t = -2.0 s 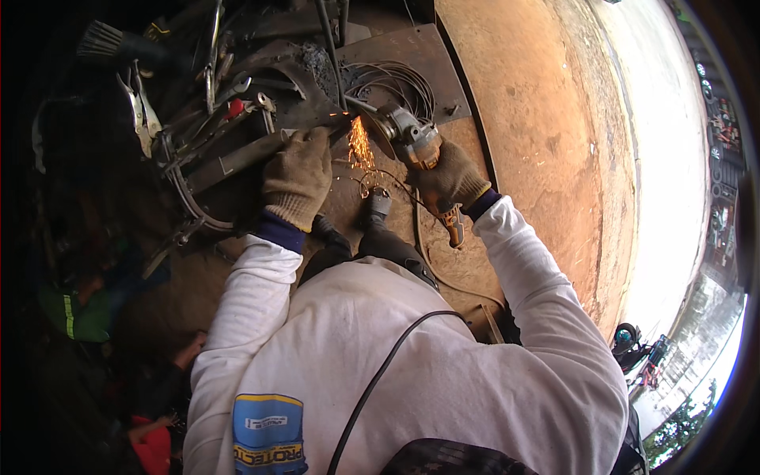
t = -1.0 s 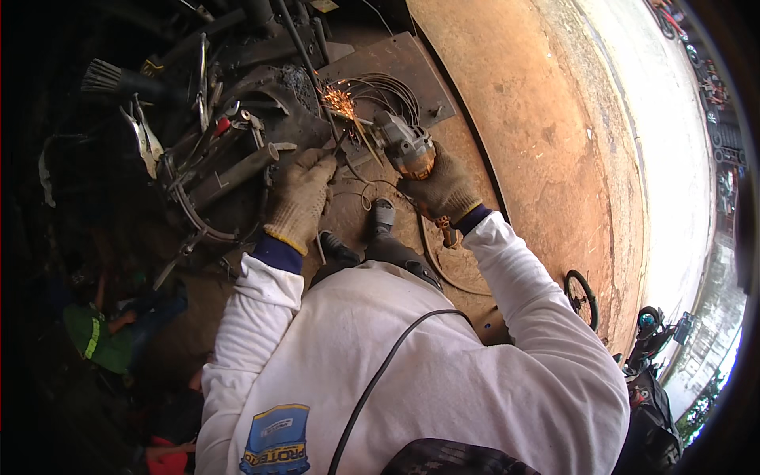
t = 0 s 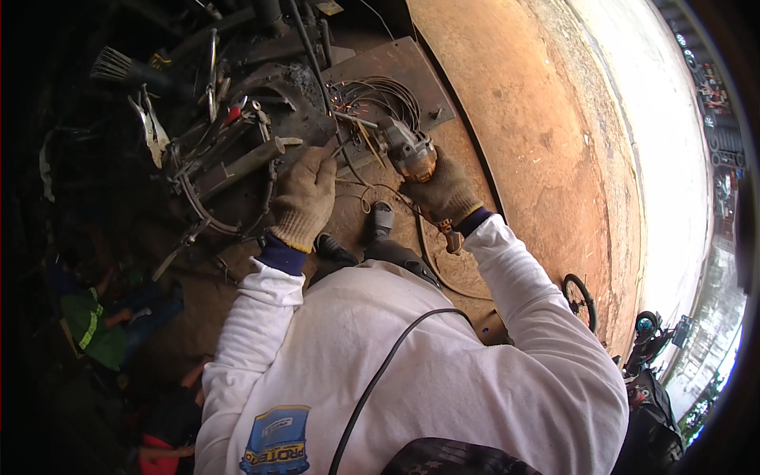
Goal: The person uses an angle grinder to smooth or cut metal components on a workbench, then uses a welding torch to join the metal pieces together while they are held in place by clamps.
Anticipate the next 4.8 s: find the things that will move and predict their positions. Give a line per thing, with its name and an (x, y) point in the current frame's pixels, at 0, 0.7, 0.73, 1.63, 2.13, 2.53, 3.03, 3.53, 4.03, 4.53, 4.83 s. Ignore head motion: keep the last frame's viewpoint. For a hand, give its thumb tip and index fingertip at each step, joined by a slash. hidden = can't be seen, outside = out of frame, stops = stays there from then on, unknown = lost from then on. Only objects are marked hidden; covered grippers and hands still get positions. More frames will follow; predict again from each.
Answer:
orange angle grinder: (417, 164) (431, 166) (432, 167) (444, 191) (444, 189) (440, 182) (437, 172) (439, 173) (439, 175) (432, 178) (429, 182)
curved thin metal rod: (323, 166) (310, 153) (310, 154) (318, 153) (269, 169) (251, 194) (222, 194) (212, 196) (224, 212) (289, 191) (302, 184)
left hand: (331, 158)/(327, 156) (317, 143)/(325, 145) (314, 141)/(323, 142) (325, 148)/(324, 148) (278, 162)/(240, 141) (242, 188)/(192, 184) (215, 182)/(200, 181) (208, 190)/(201, 182) (223, 213)/(215, 207) (287, 204)/(295, 198) (300, 188)/(310, 185)
right hand: (403, 189)/(418, 156) (414, 190)/(427, 164) (415, 191)/(428, 166) (425, 210)/(435, 188) (424, 209)/(437, 185) (421, 201)/(433, 181) (417, 193)/(428, 173) (420, 191)/(431, 173) (420, 195)/(431, 177) (413, 202)/(425, 178) (409, 204)/(426, 172)

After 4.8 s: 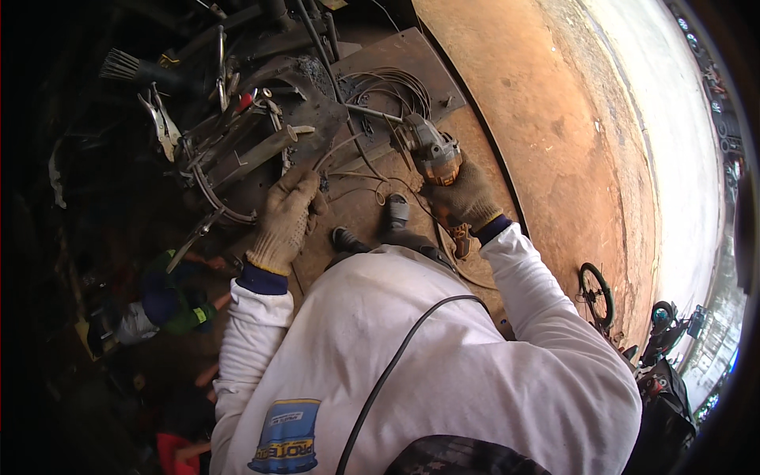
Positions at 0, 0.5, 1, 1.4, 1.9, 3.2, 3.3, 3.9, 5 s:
orange angle grinder: (442, 166) (429, 165) (428, 164) (434, 163) (424, 160) (423, 157) (421, 156) (422, 157) (441, 147)
curved thin metal rod: (315, 171) (329, 168) (328, 170) (327, 168) (330, 168) (328, 163) (324, 163) (324, 167) (338, 174)
left hand: (313, 175)/(322, 172) (330, 164)/(337, 158) (332, 169)/(338, 168) (326, 166)/(328, 175) (329, 164)/(328, 177) (325, 160)/(328, 173) (320, 160)/(325, 170) (324, 167)/(330, 165) (350, 168)/(361, 151)
right hand: (423, 189)/(438, 158) (415, 189)/(435, 154) (415, 188)/(437, 150) (419, 185)/(442, 151) (412, 182)/(436, 145) (412, 182)/(439, 143) stops

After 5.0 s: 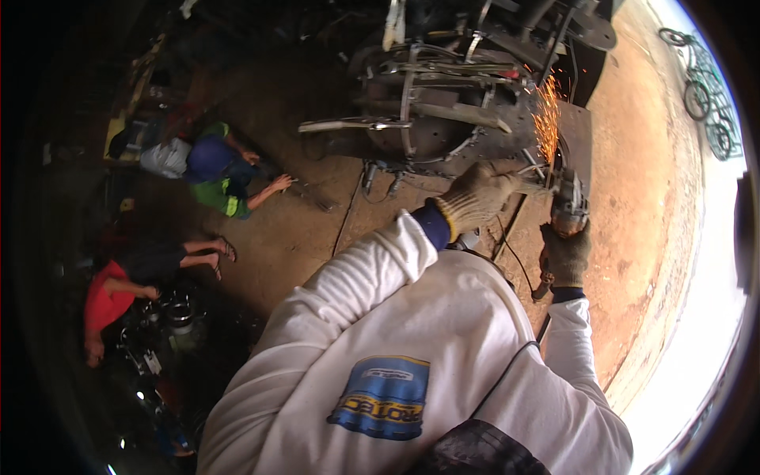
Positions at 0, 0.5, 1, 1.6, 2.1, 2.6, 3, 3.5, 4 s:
orange angle grinder: (569, 216) (557, 219) stops
curved thin metal rod: (505, 178) (492, 172) (496, 176) (489, 170) (493, 172) (494, 170) (497, 172) (493, 170) (489, 166)
left hand: (520, 181)/(531, 176) (493, 173)/(501, 174) (501, 176)/(509, 173) (491, 171)/(496, 170) (495, 175)/(501, 173) (495, 171)/(496, 175) (499, 172)/(496, 179) (494, 168)/(491, 177) (490, 166)/(489, 173)

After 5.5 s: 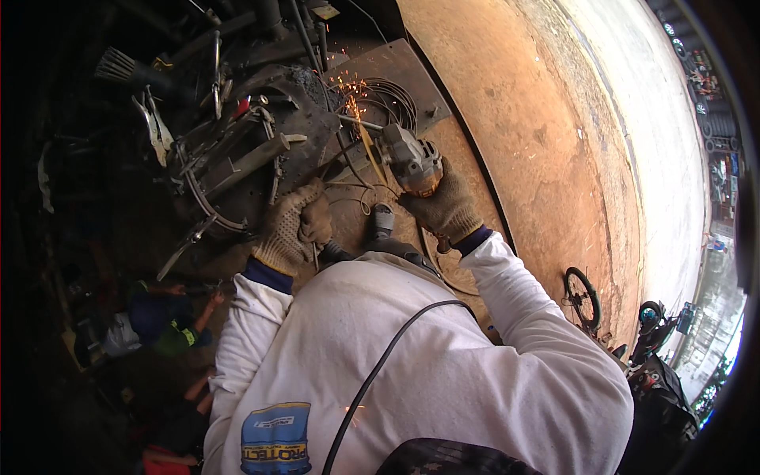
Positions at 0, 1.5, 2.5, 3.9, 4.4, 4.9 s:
orange angle grinder: (418, 172) (445, 166) (394, 216) hidden hidden (369, 207)
curved thin metal rod: (318, 179) (326, 195) hidden (293, 336) (291, 322) (286, 301)
left hand: (313, 180)/(316, 197) (333, 196)/(340, 206) (364, 277)/(359, 261) (307, 339)/(301, 334) (304, 330)/(302, 326) (286, 313)/(286, 300)
right hand: (400, 201)/(422, 158) (421, 188)/(436, 166) (392, 218)/(388, 200) (347, 178)/(362, 166) (354, 179)/(367, 168) (350, 174)/(360, 160)

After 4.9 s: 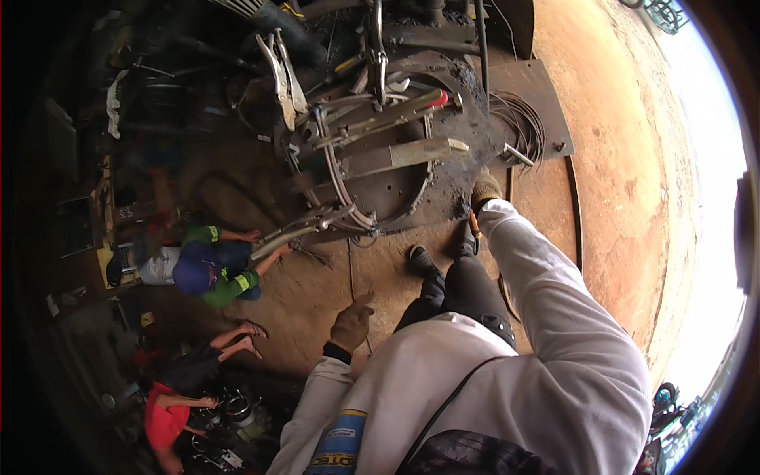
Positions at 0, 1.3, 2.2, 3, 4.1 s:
curved thin metal rod: (369, 296) (490, 221) (418, 155) (435, 156) (422, 160)
left hand: (367, 308)/(370, 294) (391, 292)/(396, 273) (374, 303)/(375, 287) (341, 275)/(348, 263) (303, 250)/(322, 237)
right hand: (465, 183)/(476, 171) (468, 269)/(467, 268) (397, 208)/(393, 213) (400, 213)/(396, 204) (398, 215)/(398, 204)

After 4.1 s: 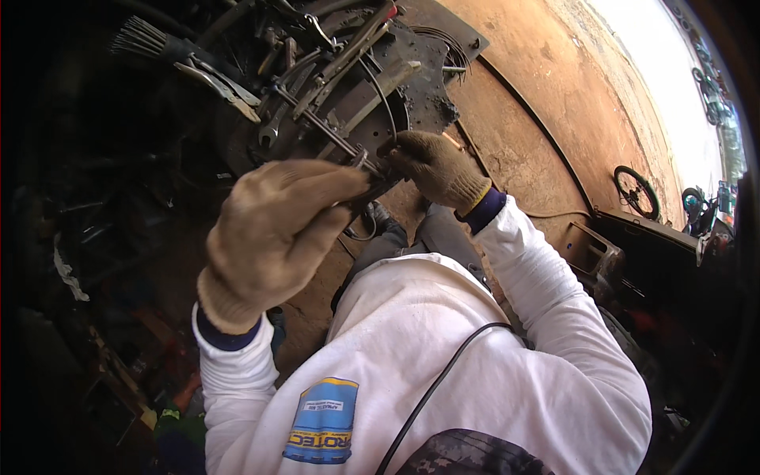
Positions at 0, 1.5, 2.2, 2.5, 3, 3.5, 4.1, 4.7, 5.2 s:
curved thin metal rod: (384, 97) (386, 136) (385, 134) (384, 137) (384, 134) (380, 133) (380, 132) (392, 137) (391, 134)
left hand: (346, 215)/(358, 185) (371, 115)/(386, 109) (374, 114)/(390, 108) (372, 114)/(393, 108) (375, 117)/(392, 112) (363, 117)/(389, 109) (370, 114)/(392, 111) (404, 114)/(404, 112) (408, 125)/(413, 123)
right hand: (395, 158)/(387, 152) (444, 181)/(438, 172) (388, 180)/(383, 170) (387, 181)/(382, 171) (465, 173)/(457, 162) (439, 186)/(431, 173) (435, 178)/(427, 165) (434, 167)/(426, 149) (402, 166)/(386, 156)

